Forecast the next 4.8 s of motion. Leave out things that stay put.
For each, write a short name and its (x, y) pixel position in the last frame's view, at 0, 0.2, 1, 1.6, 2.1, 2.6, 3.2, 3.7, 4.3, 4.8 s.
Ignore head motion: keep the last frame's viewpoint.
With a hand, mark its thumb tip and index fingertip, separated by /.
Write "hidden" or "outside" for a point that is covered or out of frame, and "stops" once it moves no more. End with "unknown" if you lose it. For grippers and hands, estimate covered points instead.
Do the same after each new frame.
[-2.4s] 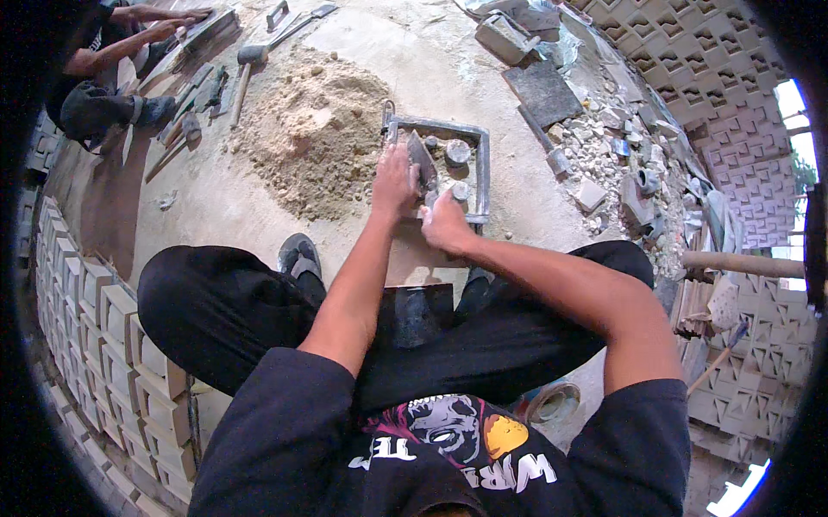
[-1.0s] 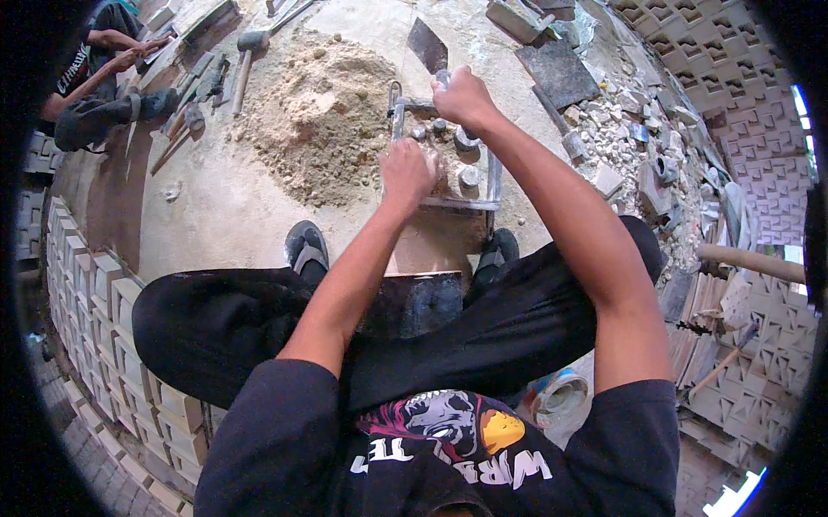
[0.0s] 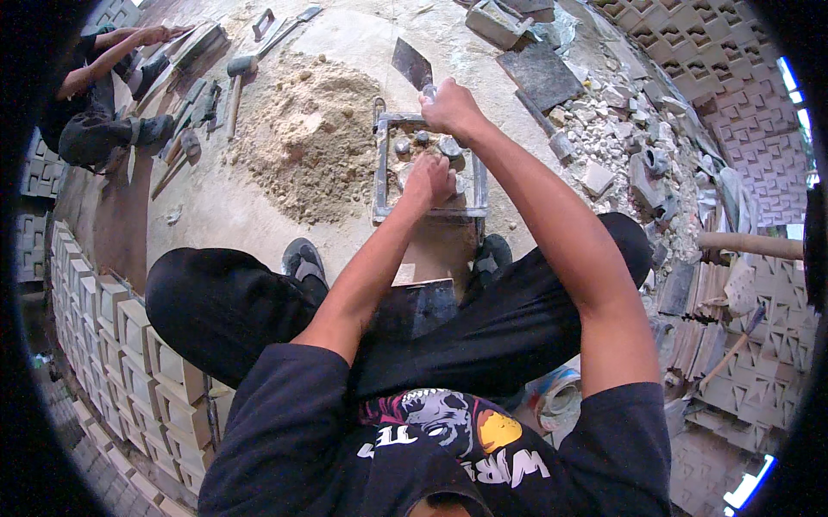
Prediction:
metal hand trowel: (417, 70) (439, 73) (334, 153) (338, 149) (465, 146) (490, 176) (495, 185) (489, 143) (507, 117) (482, 121)
left hand: (453, 173)/(442, 171) (434, 165)/(435, 157) (297, 123)/(298, 124) (286, 119)/(290, 122) (419, 94)/(431, 95) (482, 126)/(479, 115) (475, 191)/(479, 165) (468, 188)/(471, 173) (472, 164)/(477, 135) (464, 211)/(476, 201)
right hand: (425, 101)/(448, 99) (439, 101)/(463, 99) (326, 165)/(344, 164) (332, 158)/(349, 157) (459, 160)/(477, 167) (483, 186)/(499, 189) (512, 215)/(514, 211) (526, 168)/(527, 170) (526, 140)/(541, 139) (510, 143)/(527, 146)

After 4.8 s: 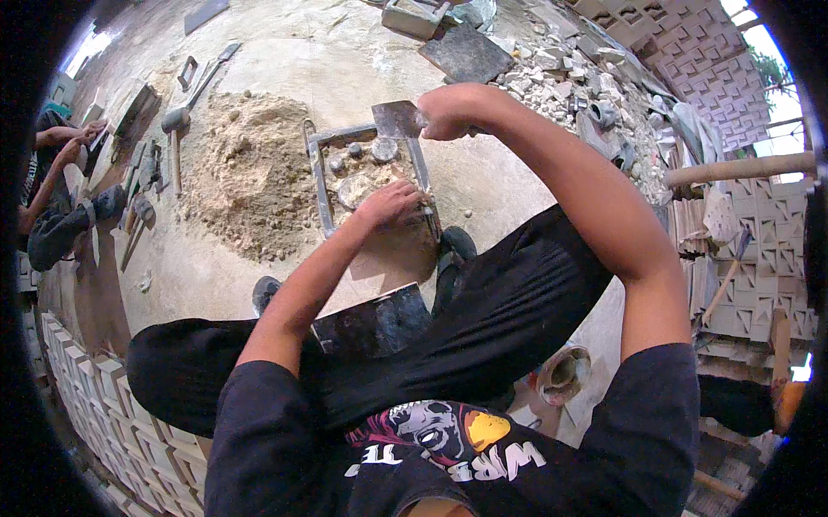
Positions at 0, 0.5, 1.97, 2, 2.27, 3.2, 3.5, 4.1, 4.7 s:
metal hand trowel: (404, 120) (409, 123) (269, 194) (268, 194) (286, 170) (387, 111) (372, 111) (396, 97) (343, 116)
left hand: (414, 211)/(424, 199) (376, 218)/(389, 204) (222, 179)/(224, 182) (222, 178)/(222, 182) (235, 147)/(245, 151) (396, 172)/(369, 150) (410, 187)/(387, 166) (395, 226)/(410, 203) (356, 202)/(343, 177)
right hand: (437, 135)/(457, 133) (443, 130)/(456, 132) (267, 206)/(280, 200) (267, 204)/(280, 199) (281, 180)/(303, 177) (420, 123)/(437, 108) (403, 118)/(428, 99) (422, 104)/(450, 85) (366, 118)/(390, 100)

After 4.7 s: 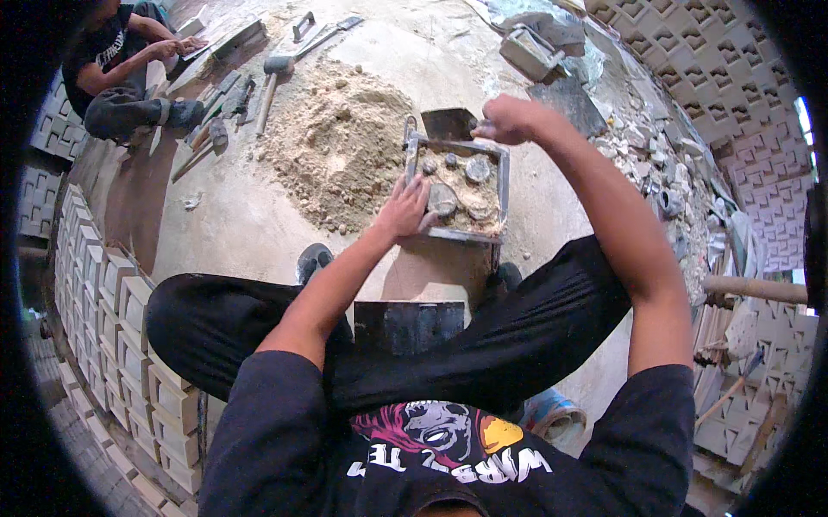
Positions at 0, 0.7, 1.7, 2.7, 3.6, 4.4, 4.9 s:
metal hand trowel: (455, 125) (362, 169) (352, 173) (447, 138) (496, 111) (519, 110) (499, 106)
left hand: (433, 208)/(429, 180) (318, 158)/(312, 159) (327, 169)/(322, 170) (402, 107)/(423, 109) (474, 208)/(471, 187) (488, 202)/(492, 190) (467, 170)/(468, 156)
right hand: (477, 135)/(501, 127) (354, 189)/(369, 194) (355, 190)/(365, 182) (461, 161)/(475, 170) (513, 135)/(534, 136) (527, 128)/(551, 131) (515, 123)/(542, 126)

